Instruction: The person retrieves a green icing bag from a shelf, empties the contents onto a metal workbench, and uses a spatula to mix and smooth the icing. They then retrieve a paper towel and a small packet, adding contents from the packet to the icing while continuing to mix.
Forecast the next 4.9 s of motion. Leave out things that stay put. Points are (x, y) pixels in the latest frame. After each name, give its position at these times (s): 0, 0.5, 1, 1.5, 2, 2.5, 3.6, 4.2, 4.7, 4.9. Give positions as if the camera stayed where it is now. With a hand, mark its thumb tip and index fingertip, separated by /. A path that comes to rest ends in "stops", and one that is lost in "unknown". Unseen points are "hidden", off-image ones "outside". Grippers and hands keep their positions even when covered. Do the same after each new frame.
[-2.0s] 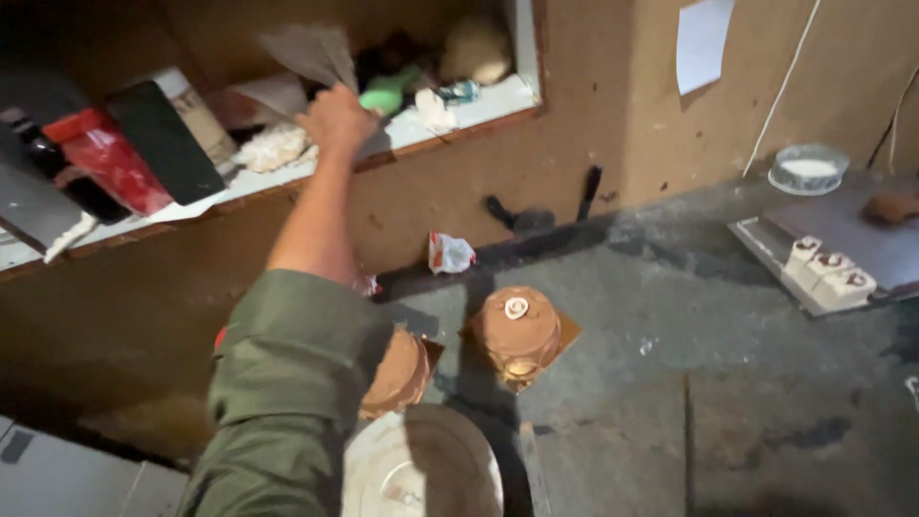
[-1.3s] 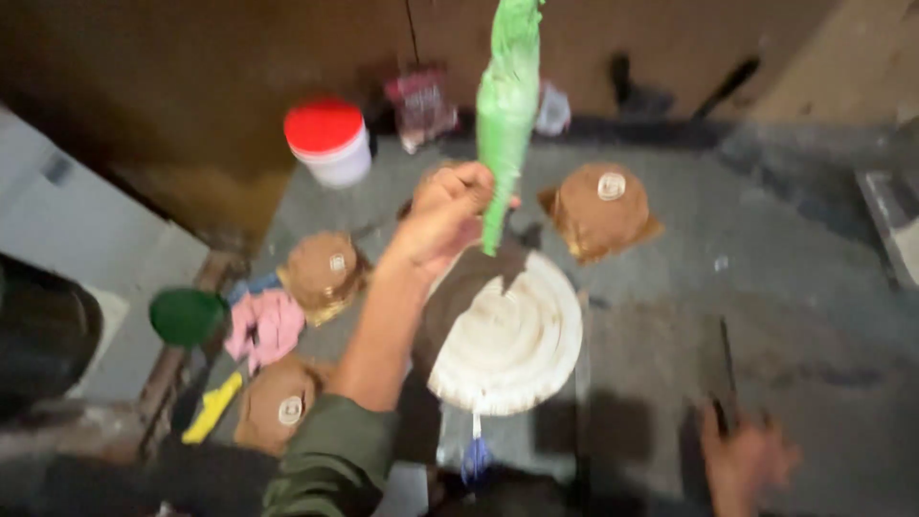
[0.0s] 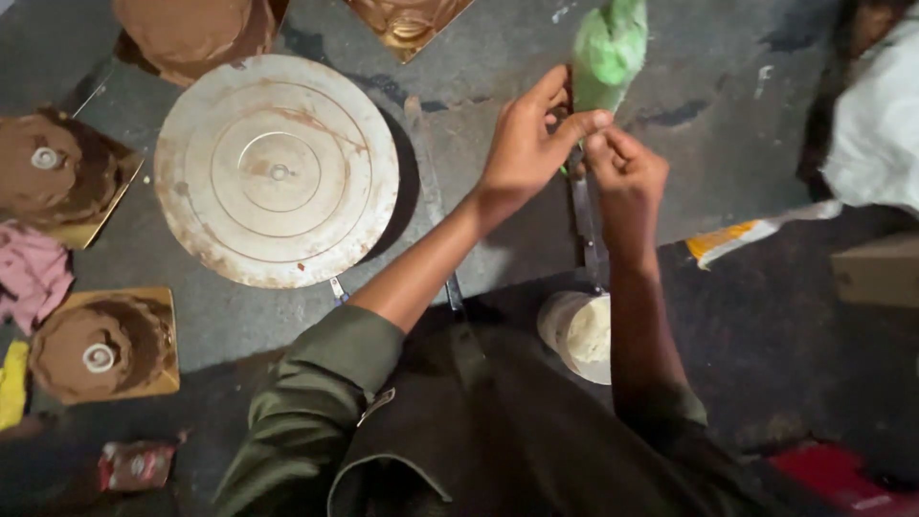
green icing bag: (606, 60) (464, 113) (435, 179) (485, 376) (566, 369) (592, 363) (631, 311) (709, 327) (721, 327) (696, 348)
left hand: (599, 117)/(594, 92) (499, 155)/(486, 133) (484, 231)/(483, 220) (479, 353)/(469, 339) (576, 336)/(572, 328) (591, 308)/(594, 314) (653, 263)/(655, 216) (749, 249)/(757, 247) (775, 257)/(753, 266) (788, 268)/(743, 269)
right hand: (594, 147)/(593, 134) (522, 246)/(528, 218) (523, 258)/(512, 256) (505, 367)/(506, 365) (586, 361)/(599, 361) (674, 347)/(679, 335) (636, 319)/(622, 281) (694, 344)/(677, 282) (707, 332)/(689, 289) (670, 322)/(663, 286)

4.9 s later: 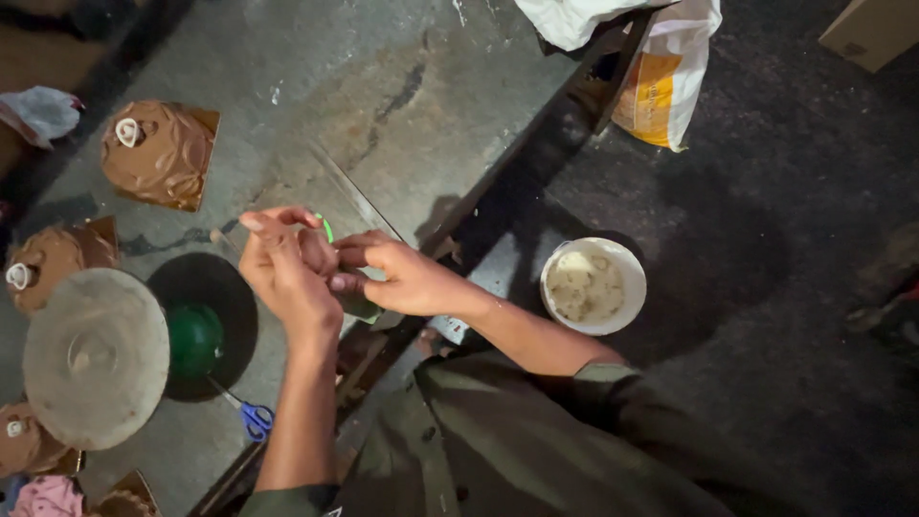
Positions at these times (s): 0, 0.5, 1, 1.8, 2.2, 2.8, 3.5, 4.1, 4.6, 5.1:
green icing bag: (356, 299) (324, 290) (339, 250) (280, 251) (225, 264) (206, 263) (155, 296) (213, 257) (230, 267) (198, 271)
left hand: (249, 216)/(309, 220) (214, 213)/(291, 229) (273, 186)/(278, 157) (277, 250)/(289, 250) (240, 276)/(235, 255) (217, 279)/(203, 253) (158, 313)/(167, 301) (178, 276)/(183, 267) (149, 218)/(129, 184) (120, 218)/(126, 201)
right hand: (338, 289)/(321, 263) (304, 285)/(297, 271) (328, 228)/(318, 217) (262, 255)/(258, 215) (205, 277)/(210, 257) (189, 265)/(189, 254) (105, 241)/(92, 219) (273, 267)/(266, 250) (258, 272)/(257, 254) (222, 270)/(176, 242)

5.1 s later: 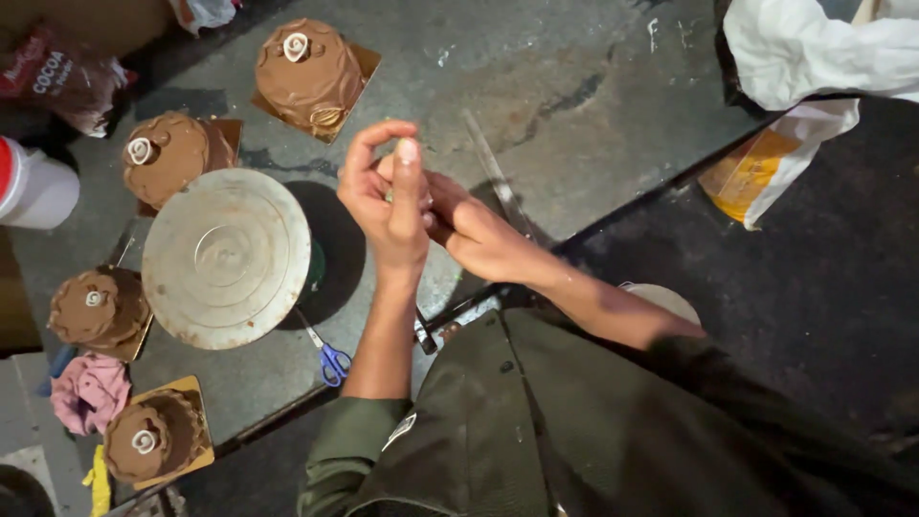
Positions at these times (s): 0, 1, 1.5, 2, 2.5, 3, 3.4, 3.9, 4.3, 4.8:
green icing bag: (428, 218) (432, 114) (422, 144) (434, 126) (436, 91) (400, 95) (414, 74) (412, 65) (414, 86) (414, 83)
left hand: (411, 146)/(409, 131) (413, 7)/outside (397, 51)/(377, 38) (418, 17)/outside outside (411, 10)/outside outside outside outside (443, 3)/outside
right hand: (428, 222)/(403, 181) (435, 116)/(432, 106) (445, 160)/(413, 146) (432, 128)/(425, 112) (429, 88)/(420, 72) (429, 136)/(406, 109) (427, 115)/(430, 103) (434, 95)/(433, 88) (418, 106)/(423, 102) (425, 128)/(412, 100)

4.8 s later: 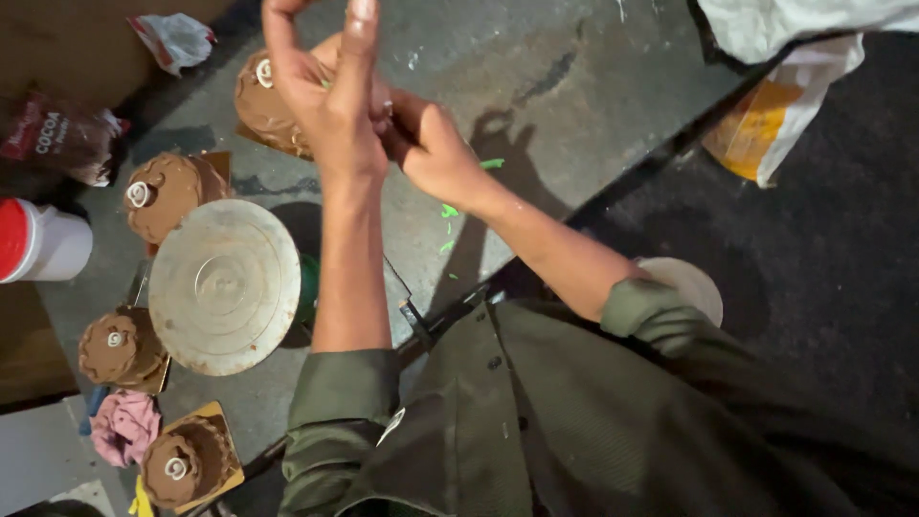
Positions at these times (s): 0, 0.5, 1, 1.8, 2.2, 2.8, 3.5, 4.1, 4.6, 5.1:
green icing bag: (359, 98) (361, 88) (348, 96) (334, 65) (358, 63) (330, 106) (337, 71) (346, 38) (348, 50) (370, 32)
left hand: (361, 18)/(327, 2) (390, 3)/outside (378, 45)/(324, 31) (355, 26)/(349, 65) (386, 42)/(333, 41) (350, 56)/(318, 46) (368, 21)/outside (394, 21)/(311, 6) (390, 16)/(376, 15) (415, 15)/(361, 0)
right hand: (385, 139)/(366, 113) (389, 125)/(381, 87) (419, 144)/(396, 129) (388, 110)/(377, 73) (398, 94)/(396, 56) (389, 154)/(375, 145) (396, 119)/(382, 86) (394, 78)/(391, 53) (407, 116)/(380, 98) (414, 63)/(412, 56)

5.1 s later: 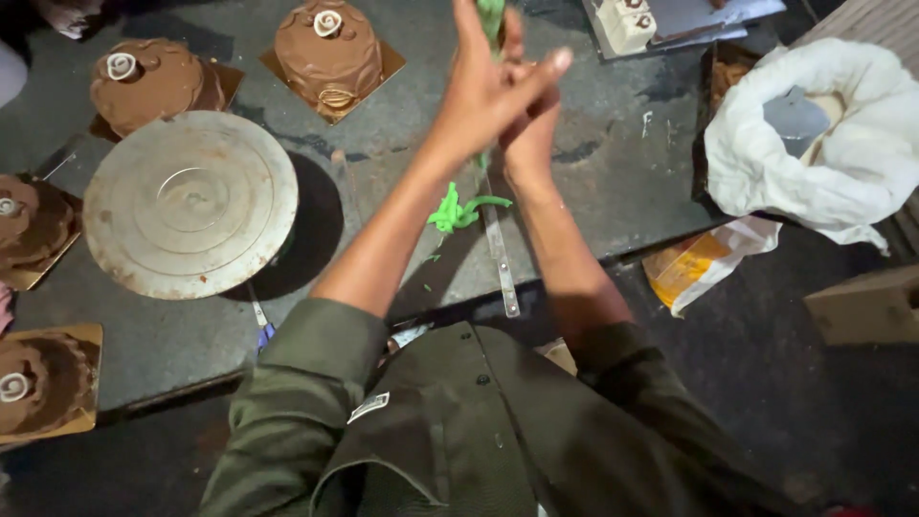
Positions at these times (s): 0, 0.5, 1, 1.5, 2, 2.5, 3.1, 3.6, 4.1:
green icing bag: (491, 36) (475, 51) (494, 49) (456, 72) (448, 57) (436, 63) (427, 85) (433, 91) (452, 87)
left hand: (555, 43)/(509, 7) (540, 29)/(528, 3) (549, 34)/(514, 12) (506, 46)/(481, 44) (496, 62)/(427, 33) (456, 33)/(458, 36) (459, 69)/(449, 73) (452, 73)/(455, 76) (486, 92)/(447, 84)
right hand: (503, 81)/(504, 75) (491, 120)/(481, 109) (528, 77)/(512, 70) (481, 131)/(479, 139) (479, 124)/(474, 121) (472, 107)/(472, 120) (459, 132)/(457, 146) (460, 157)/(452, 163) (463, 168)/(450, 160)

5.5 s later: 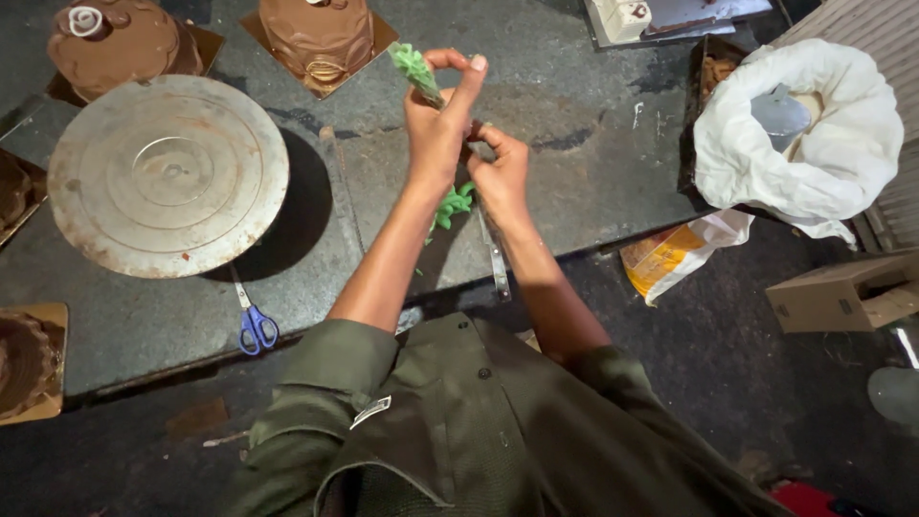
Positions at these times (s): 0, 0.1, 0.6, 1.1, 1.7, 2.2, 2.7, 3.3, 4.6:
green icing bag: (422, 79) (425, 80) (392, 78) (243, 289) (51, 454) outside hidden hidden hidden
long metal spatula: (492, 247) (492, 247) (492, 247) (492, 247) hidden hidden hidden (484, 191) (460, 185)
left hand: (477, 66)/(464, 69) (480, 71)/(468, 72) (466, 56)/(449, 57) (281, 270)/(267, 272) (61, 420)/(50, 428) outside unknown
right hand: (471, 158)/(460, 137) (476, 159)/(462, 138) (473, 133)/(470, 125) (480, 126)/(479, 101) (414, 277)/(419, 226) (383, 261)/(401, 214) (399, 248)/(419, 207) (481, 270)/(507, 244) (473, 255)/(468, 259)

